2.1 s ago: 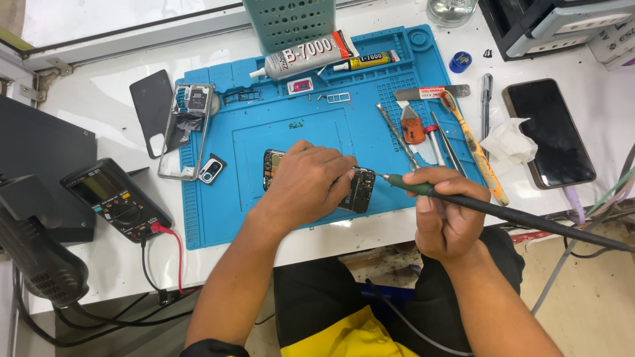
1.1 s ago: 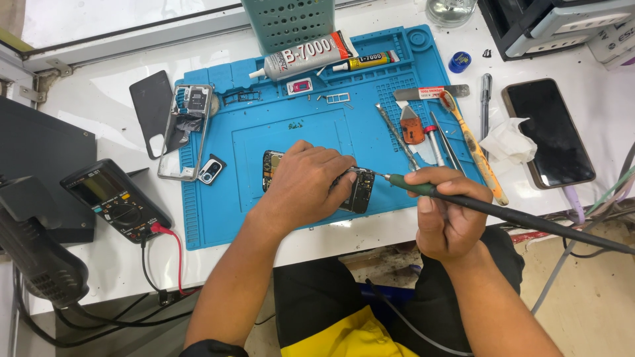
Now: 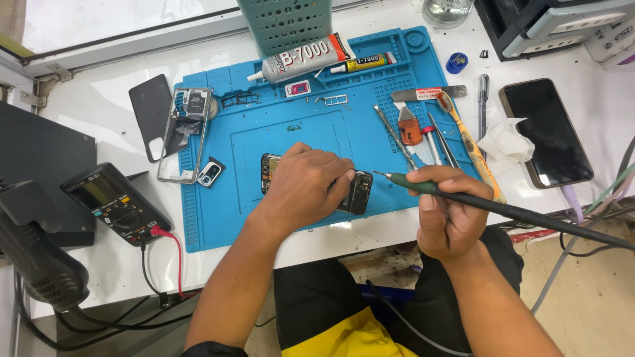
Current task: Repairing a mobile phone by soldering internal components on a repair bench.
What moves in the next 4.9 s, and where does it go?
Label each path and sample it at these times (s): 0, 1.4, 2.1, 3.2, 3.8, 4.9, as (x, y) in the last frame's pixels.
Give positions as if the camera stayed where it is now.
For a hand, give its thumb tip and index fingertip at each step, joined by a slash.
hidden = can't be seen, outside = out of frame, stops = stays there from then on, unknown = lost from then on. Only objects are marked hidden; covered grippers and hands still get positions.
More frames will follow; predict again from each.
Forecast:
soldering iron with green grip: (486, 204) (496, 195) (496, 185) (502, 185) stops
left hand: (354, 173)/(353, 170) (337, 179)/(352, 167) (346, 174)/(354, 166) (359, 174)/(356, 167) (359, 170)/(355, 170) (352, 181)/(355, 166)
right hand: (429, 197)/(444, 191) (443, 189)/(458, 183) (449, 181)/(464, 175) stops

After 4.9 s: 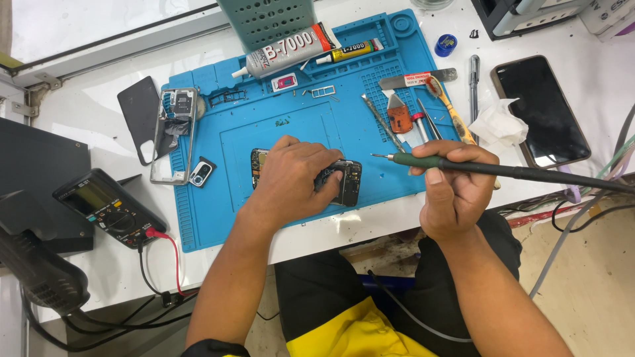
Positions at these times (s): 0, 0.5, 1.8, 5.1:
opened phone with exposed battery: (308, 178) (307, 177) (308, 177) (328, 170)
left hand: (340, 173)/(343, 158) (340, 164)/(345, 159) (326, 167)/(341, 157) (352, 181)/(347, 149)

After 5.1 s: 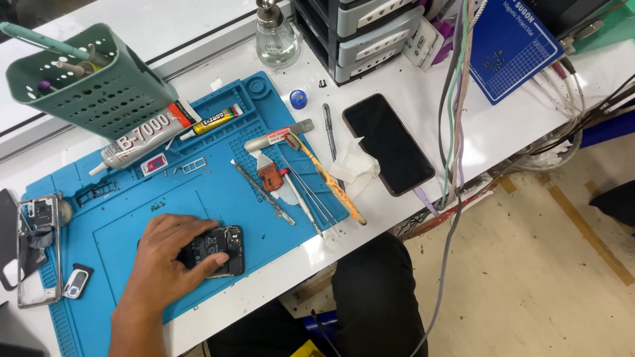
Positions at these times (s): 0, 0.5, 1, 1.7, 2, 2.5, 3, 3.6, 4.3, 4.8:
left hand: (225, 258)/(216, 225) (219, 251)/(213, 227) (218, 252)/(212, 228) (208, 247)/(206, 232) (208, 250)/(205, 233) (206, 250)/(203, 233) (204, 250)/(203, 232) (203, 248)/(203, 234) (203, 249)/(202, 232) (190, 244)/(189, 227)

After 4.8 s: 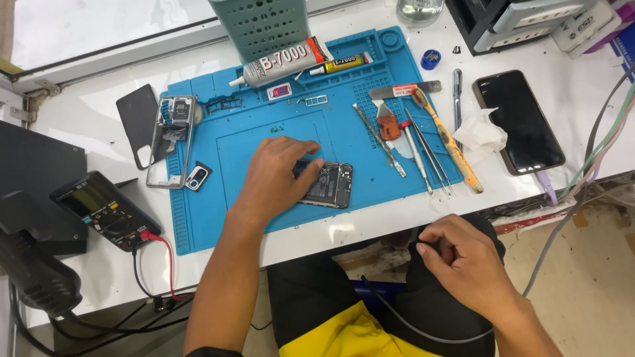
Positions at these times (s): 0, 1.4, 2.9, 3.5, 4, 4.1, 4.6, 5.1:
gray USB charging cable: (422, 334) (399, 308) (401, 306) (404, 287) (448, 266) (461, 265) (473, 263) (462, 270)
left hand: (320, 162)/(319, 148) (320, 161)/(321, 148) (325, 164)/(325, 154) (325, 161)/(324, 154) (317, 155)/(320, 149) (315, 154)/(318, 147) (309, 151)/(315, 144) (224, 126)/(225, 139)
right hand: (423, 246)/(425, 244) (381, 307)/(372, 294) (382, 298)/(370, 290) (401, 291)/(367, 243) (452, 282)/(417, 227) (460, 280)/(425, 232) (474, 272)/(453, 254) (465, 276)/(432, 255)

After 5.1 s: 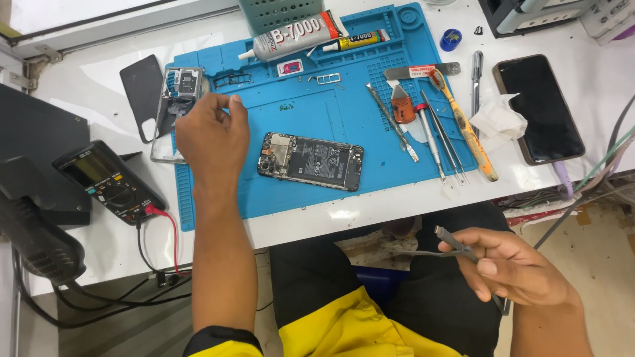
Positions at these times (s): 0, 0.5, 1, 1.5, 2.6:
gray USB charging cable: (474, 258) (442, 241) (416, 212) (402, 200) (395, 184)
left hand: (236, 101)/(236, 115) (267, 115)/(250, 155) (291, 131)/(268, 137) (295, 136)/(270, 137) (297, 132)/(269, 137)
right hand: (478, 263)/(444, 241) (436, 237)/(414, 225) (404, 213)/(400, 196) (397, 200)/(394, 194) (387, 180)/(383, 163)

